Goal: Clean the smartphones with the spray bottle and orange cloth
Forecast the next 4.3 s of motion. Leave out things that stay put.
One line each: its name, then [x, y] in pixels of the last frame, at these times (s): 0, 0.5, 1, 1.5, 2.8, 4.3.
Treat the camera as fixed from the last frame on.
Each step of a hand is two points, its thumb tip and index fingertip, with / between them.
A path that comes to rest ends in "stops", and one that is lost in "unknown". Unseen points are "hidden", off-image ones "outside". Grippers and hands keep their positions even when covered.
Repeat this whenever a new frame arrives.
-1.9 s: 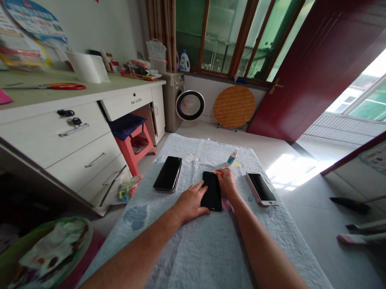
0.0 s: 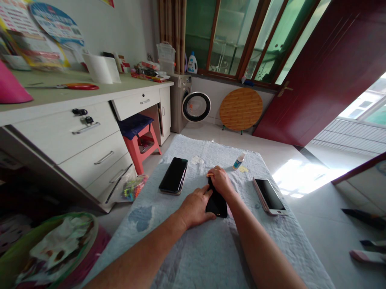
orange cloth: [210, 175] [223, 177] [212, 175] [212, 176] [222, 203] [226, 209]
right hand: [211, 174]/[207, 176] [225, 178]/[220, 178] [215, 175]/[211, 176] [214, 176]/[210, 177] [226, 203]/[220, 206] [228, 209]/[222, 213]

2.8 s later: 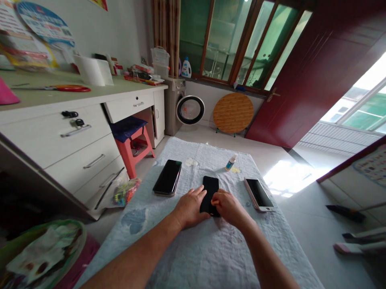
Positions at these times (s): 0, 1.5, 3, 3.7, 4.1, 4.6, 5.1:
orange cloth: [215, 202] [218, 208] [215, 209] [220, 208] [219, 208] [218, 192] [221, 208]
right hand: [218, 203]/[213, 205] [221, 208]/[215, 212] [218, 209]/[213, 213] [223, 210]/[219, 215] [223, 208]/[218, 213] [219, 193]/[214, 193] [219, 201]/[214, 203]

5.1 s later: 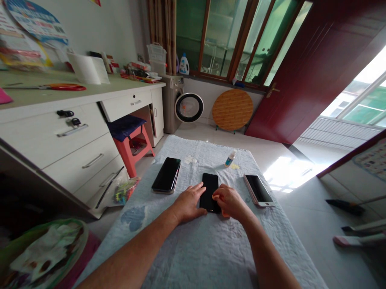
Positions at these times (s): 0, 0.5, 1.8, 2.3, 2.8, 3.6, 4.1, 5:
orange cloth: [220, 204] [225, 215] [220, 198] [220, 198] [220, 202] [218, 194] [217, 191] [217, 174]
right hand: [218, 198]/[213, 199] [219, 207]/[215, 208] [220, 191]/[216, 190] [220, 191]/[216, 190] [219, 197]/[215, 195] [218, 190]/[215, 190] [217, 183]/[214, 184] [217, 173]/[215, 174]

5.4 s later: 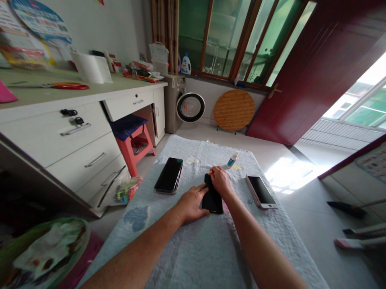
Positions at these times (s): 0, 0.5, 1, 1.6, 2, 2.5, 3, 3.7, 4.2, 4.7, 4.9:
orange cloth: [211, 173] [207, 177] [208, 185] [209, 198] [212, 178] [212, 195] [215, 224] [223, 217] [225, 218] [235, 220] [237, 220]
left hand: [209, 214]/[211, 190] [210, 215]/[211, 188] [207, 214]/[207, 182] [208, 215]/[211, 191] [209, 215]/[212, 185] [208, 215]/[210, 185] [208, 213]/[210, 189] stops
right hand: [212, 173]/[210, 174] [209, 178]/[205, 179] [209, 194]/[204, 197] [213, 198]/[207, 201] [215, 179]/[210, 179] [217, 197]/[210, 199] [207, 206]/[203, 211] [222, 211]/[215, 214] [223, 211]/[216, 213] [230, 211]/[222, 213] [232, 211]/[226, 212]

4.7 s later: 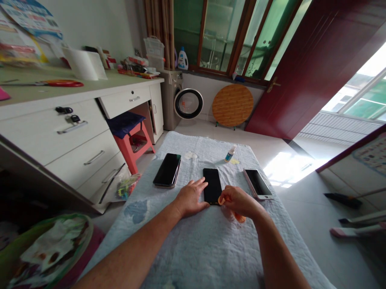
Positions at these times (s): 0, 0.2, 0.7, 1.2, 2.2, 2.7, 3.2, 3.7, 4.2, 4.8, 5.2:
black smartphone: [212, 185] [213, 186] [212, 186] [212, 184] [212, 184] [212, 184] [213, 181] [212, 180] [211, 180] stops
orange cloth: [232, 211] [234, 211] [236, 208] [235, 206] [226, 198] [226, 197] [227, 191] [224, 189] [223, 189] [222, 190] [219, 192]
left hand: [208, 206]/[209, 184] [208, 205]/[209, 184] [208, 205]/[209, 184] [206, 201]/[207, 183] [207, 201]/[208, 183] [206, 202]/[208, 184] [208, 202]/[211, 181] [210, 203]/[209, 177] [211, 203]/[208, 174] [211, 203]/[208, 174] [212, 199]/[210, 172]
right hand: [227, 203]/[220, 205] [230, 202]/[223, 204] [229, 200]/[224, 200] [228, 197]/[223, 197] [221, 187]/[220, 187] [221, 186]/[222, 186] [225, 181]/[225, 181] [223, 181]/[222, 179] [222, 182]/[221, 180] [221, 183]/[221, 181] [218, 186]/[217, 184]

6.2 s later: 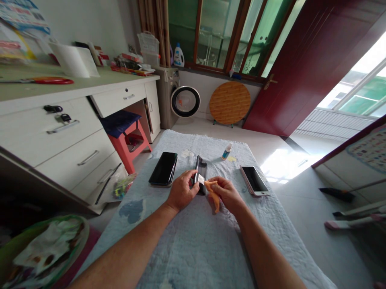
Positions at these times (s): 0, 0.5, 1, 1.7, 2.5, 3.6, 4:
left hand: [197, 183]/[199, 173] [197, 186]/[198, 173] [200, 190]/[201, 176] [201, 193]/[203, 181] stops

